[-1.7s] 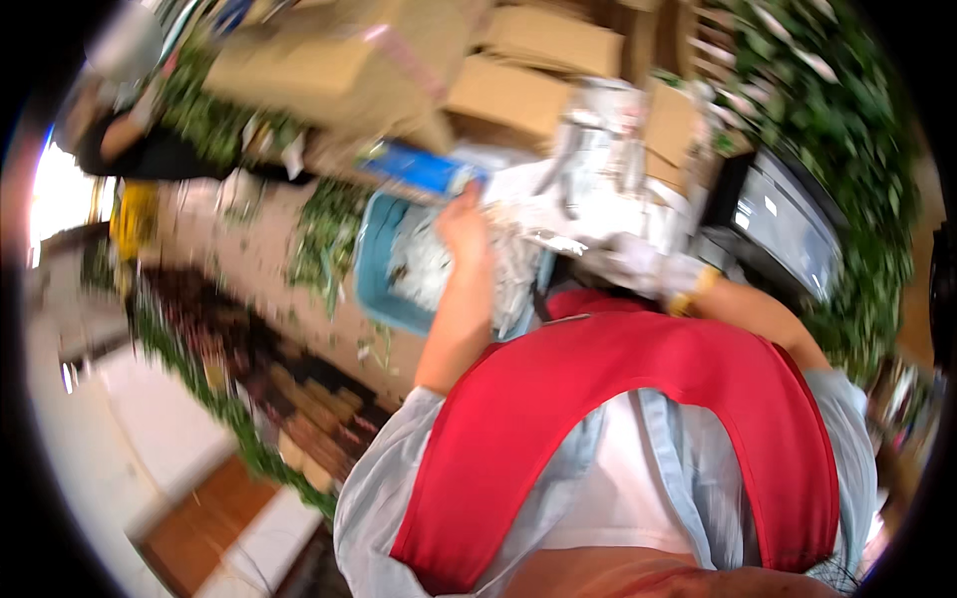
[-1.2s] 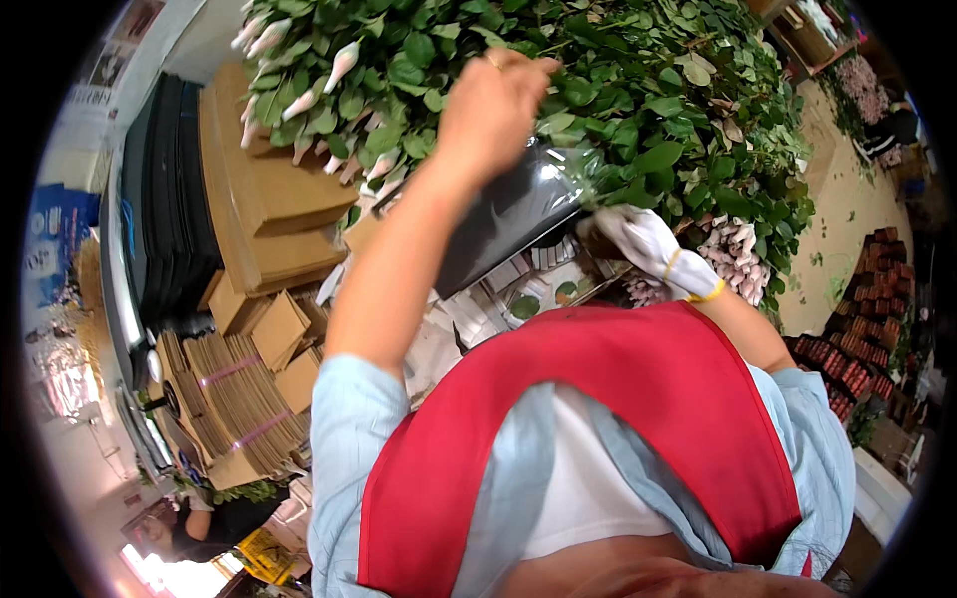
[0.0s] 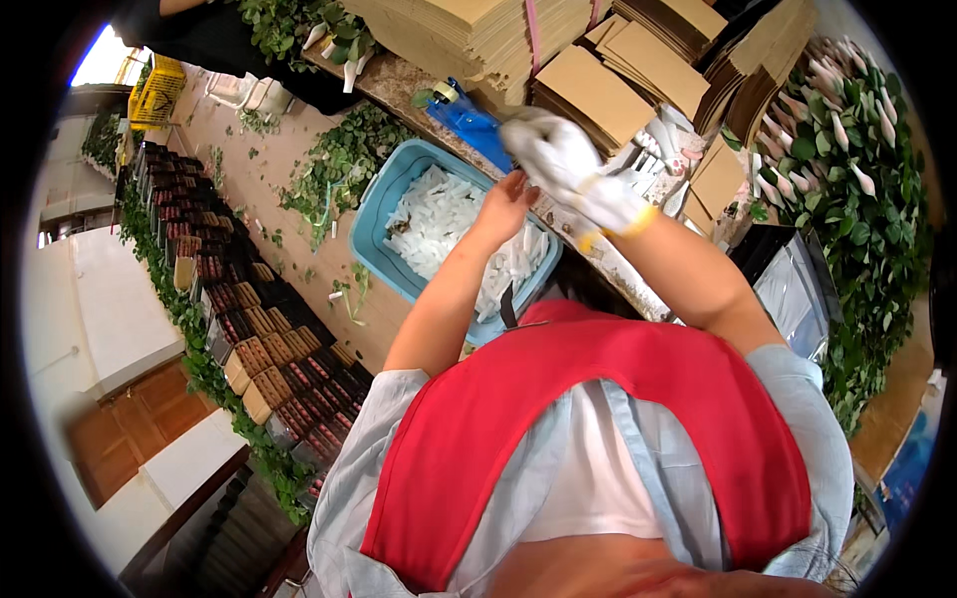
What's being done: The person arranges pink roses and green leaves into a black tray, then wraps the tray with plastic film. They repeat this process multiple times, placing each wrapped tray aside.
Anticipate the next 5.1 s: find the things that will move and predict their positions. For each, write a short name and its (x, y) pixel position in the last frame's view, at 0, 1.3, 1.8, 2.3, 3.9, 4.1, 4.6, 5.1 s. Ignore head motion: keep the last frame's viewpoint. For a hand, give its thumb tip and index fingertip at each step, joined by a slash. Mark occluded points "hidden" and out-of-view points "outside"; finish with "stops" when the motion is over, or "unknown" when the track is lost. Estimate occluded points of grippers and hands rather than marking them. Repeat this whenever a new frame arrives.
wrapped black rose bundle: (788, 299) (759, 285) (843, 375) (771, 536) (285, 451) (304, 448) (296, 450) hidden
left hand: (532, 186)/(528, 172) (706, 169)/(704, 163) (818, 213)/(824, 243) (808, 537)/(829, 555) (311, 465)/(297, 472) (319, 466)/(310, 471) (318, 464)/(312, 467) (519, 386)/(531, 384)
right hand: (538, 153)/(527, 143) (743, 286)/(748, 262) (855, 463)/(863, 455) (780, 509)/(787, 501) (258, 436)/(254, 426) (287, 438)/(282, 430) (288, 451)/(281, 448) outside

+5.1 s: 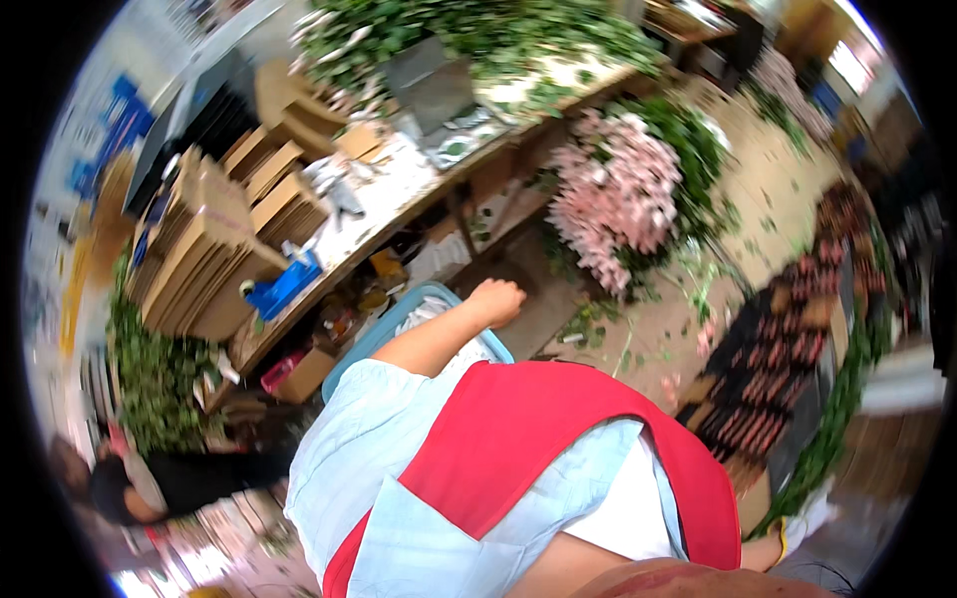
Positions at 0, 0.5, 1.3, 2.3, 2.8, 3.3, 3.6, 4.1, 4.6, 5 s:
black corrugated wrapper with film: hidden hidden hidden (390, 39) (423, 63) (427, 73) (403, 40) stops
small brown cardboard piece: (360, 141) (358, 131) (348, 141) (421, 67) (430, 96) (466, 55) (428, 118) (428, 128) (440, 144) (433, 132)
left hand: (517, 310)/(520, 300) (378, 145)/(369, 158) (363, 159)/(368, 153) (418, 92)/(423, 91) (436, 148)/(426, 132) (442, 144)/(433, 120) (403, 140)/(398, 135) (428, 143)/(435, 127) (450, 154)/(450, 150) (437, 147)/(442, 134)
right hand: (833, 471)/(842, 483) (593, 136)/(579, 131) (215, 69)/(210, 73) (476, 10)/(466, 19) (450, 106)/(458, 114) (485, 54)/(487, 61) (451, 123)/(464, 124) (446, 86)/(449, 96) (422, 44)/(420, 46) outside

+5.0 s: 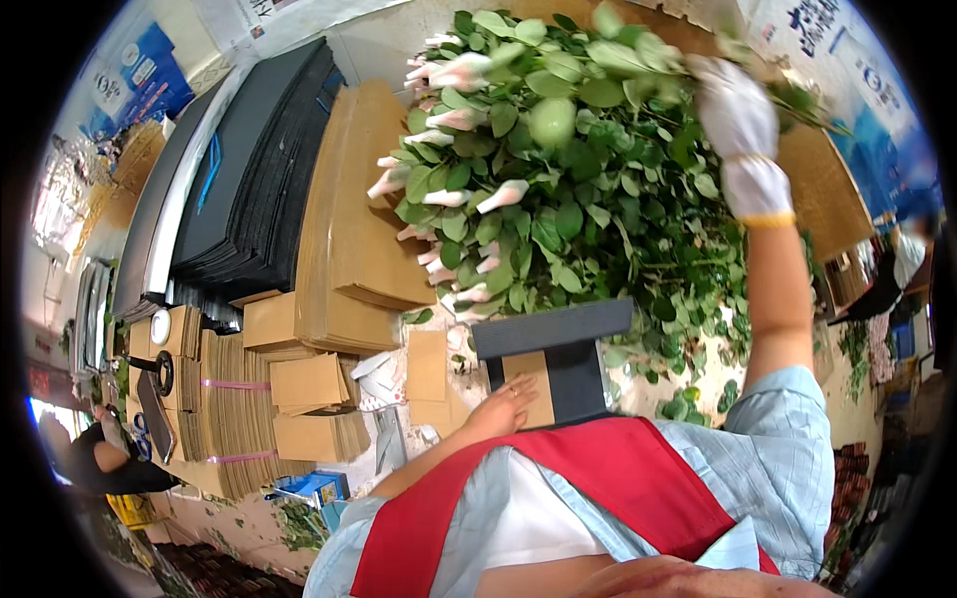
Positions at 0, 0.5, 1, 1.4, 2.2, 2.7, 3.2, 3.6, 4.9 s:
pink rose stem: (583, 72) (573, 414) hidden hidden hidden hidden hidden hidden hidden
pink rose stem: hidden hidden (576, 376) (567, 405) (580, 402) hidden hidden hidden hidden
pink rose stem: hidden hidden (542, 120) (542, 120) (600, 375) hidden hidden hidden hidden
pink rose stem: hidden hidden hidden hidden (563, 125) (541, 55) (592, 370) (573, 408) hidden
left hand: (521, 414)/(536, 394) (518, 431)/(533, 414) (507, 429)/(516, 416) (511, 429)/(513, 414) (517, 424)/(526, 396) (516, 420)/(520, 402) (524, 407)/(524, 373) (514, 404)/(514, 385) (523, 412)/(513, 379)
right hand: (709, 92)/(691, 70) (631, 108)/(632, 99) (694, 349)/(678, 331) (640, 148)/(631, 121) (655, 381)/(649, 370) (589, 74)/(589, 62) (644, 359)/(637, 352) (595, 199)/(582, 175) (785, 56)/(770, 39)

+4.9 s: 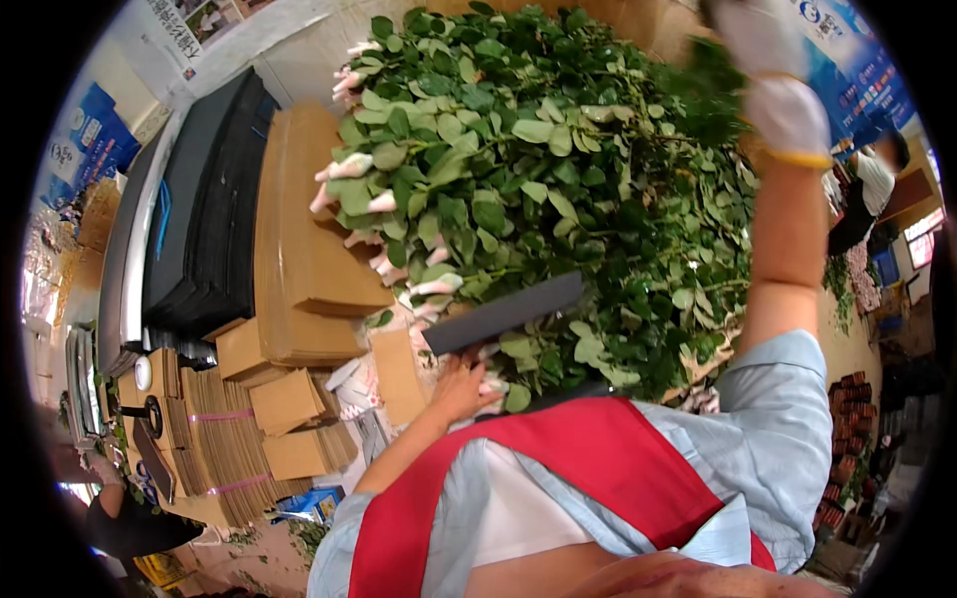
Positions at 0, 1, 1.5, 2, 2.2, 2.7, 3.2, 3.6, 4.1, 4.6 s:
bunch of white net bud sleeves: hidden (489, 360) (393, 386) hidden hidden hidden hidden hidden hidden hidden
white net bud sleeve: hidden (510, 392) (510, 392) (510, 392) (498, 401) (394, 399) stops
left hand: (500, 394)/(485, 362) (492, 361)/(486, 342) (400, 381)/(403, 385) (455, 408)/(444, 397) (474, 425)/(461, 414) (496, 407)/(496, 374) (508, 414)/(503, 381) (504, 410)/(503, 384) (501, 395)/(502, 370) (497, 380)/(499, 354)
right hand: outside (547, 378)/(533, 367) (551, 381)/(533, 369) (550, 383)/(533, 369) (547, 387)/(531, 373) (591, 319)/(573, 296) (523, 384)/(522, 376) (521, 374)/(522, 364) (513, 348)/(518, 342) (543, 347)/(551, 331)

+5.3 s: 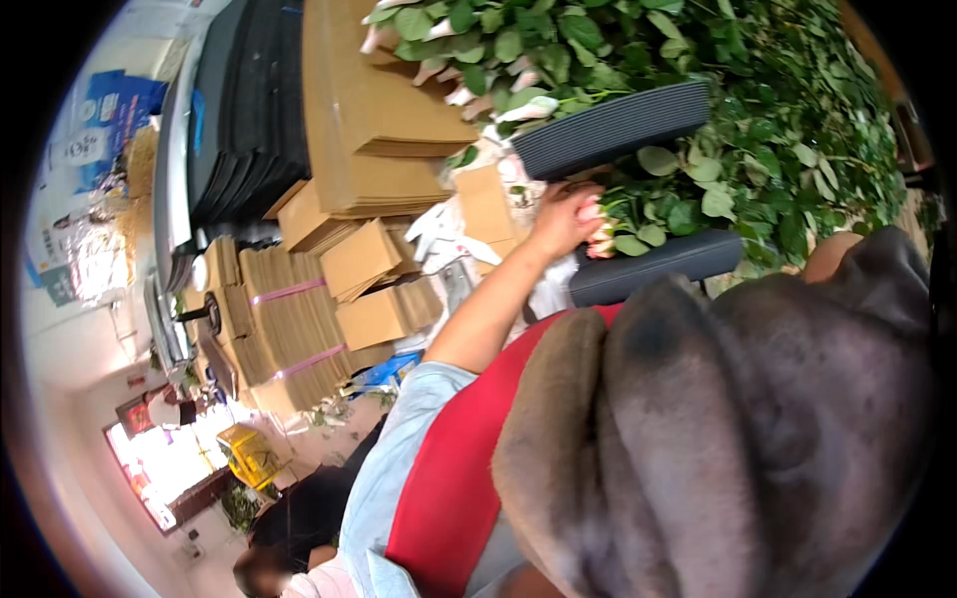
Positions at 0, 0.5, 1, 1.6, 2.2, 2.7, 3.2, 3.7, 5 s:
black corrugated wrapper with film: (628, 187) (628, 187) (628, 187) (628, 187) (626, 210) (617, 187) stops
pink rose stem: hidden outside hidden (597, 182) hidden hidden hidden hidden hidden
left hand: (597, 223)/(596, 189) (598, 226)/(597, 197) (602, 221)/(599, 186) (606, 225)/(601, 194) (605, 218)/(605, 185) (590, 249)/(580, 220) (615, 251)/(607, 218) (611, 247)/(600, 213) (607, 247)/(603, 211)
right hand: (649, 342)/(632, 308) (589, 119)/(587, 107) (811, 23)/outside (620, 172)/(601, 158) (606, 147)/(601, 130) (650, 226)/(644, 209) (599, 200)/(627, 196) (611, 213)/(621, 201) (632, 249)/(632, 243)

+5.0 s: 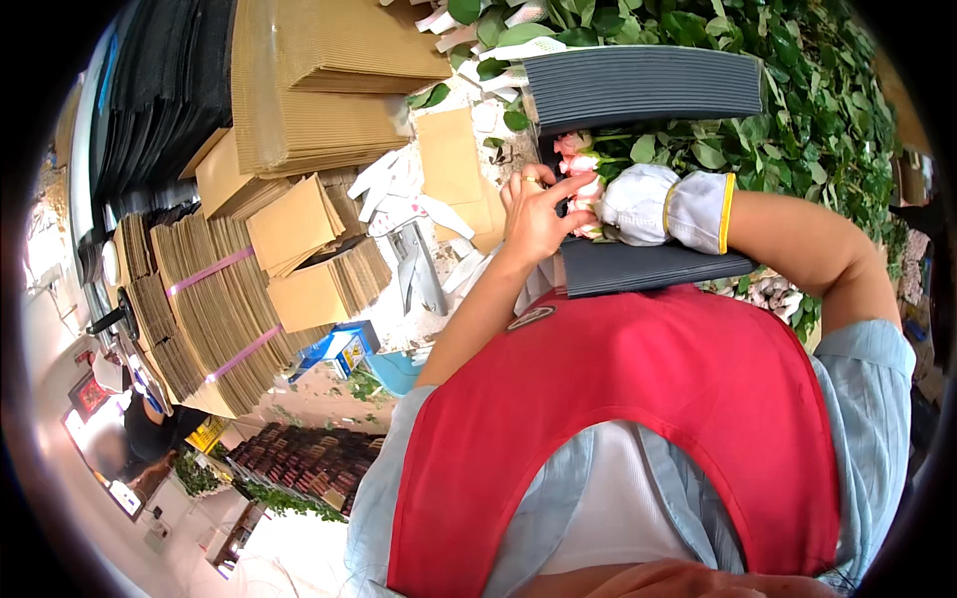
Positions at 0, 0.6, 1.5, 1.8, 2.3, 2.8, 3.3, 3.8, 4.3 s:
black corrugated wrapper with film: (643, 164) (625, 202) (649, 256) (649, 256) (649, 256) (649, 256) (642, 265) (638, 265) (626, 259)
black corrugated sheet: hidden hidden (618, 127) (649, 53) (652, 74) (643, 76) stops
small brown cardboard piece: (449, 155) (449, 155) (449, 155) (449, 155) (434, 197) (613, 180) (608, 180) (601, 179) (585, 220)
left hand: (587, 219)/(588, 179) (587, 204)/(586, 177) (576, 181)/(577, 207) (606, 212)/(591, 164) (621, 224)/(623, 152) (592, 206)/(603, 173) (568, 228)/(555, 248) (563, 226)/(545, 238) (573, 232)/(593, 168)
right hand: (614, 225)/(614, 218) (610, 144)/(573, 102) (718, 242)/(692, 204) (636, 220)/(592, 180) (471, 159)/(479, 150) (650, 177)/(649, 174) (641, 180)/(649, 189) (628, 178)/(636, 189) (618, 149)/(607, 120)

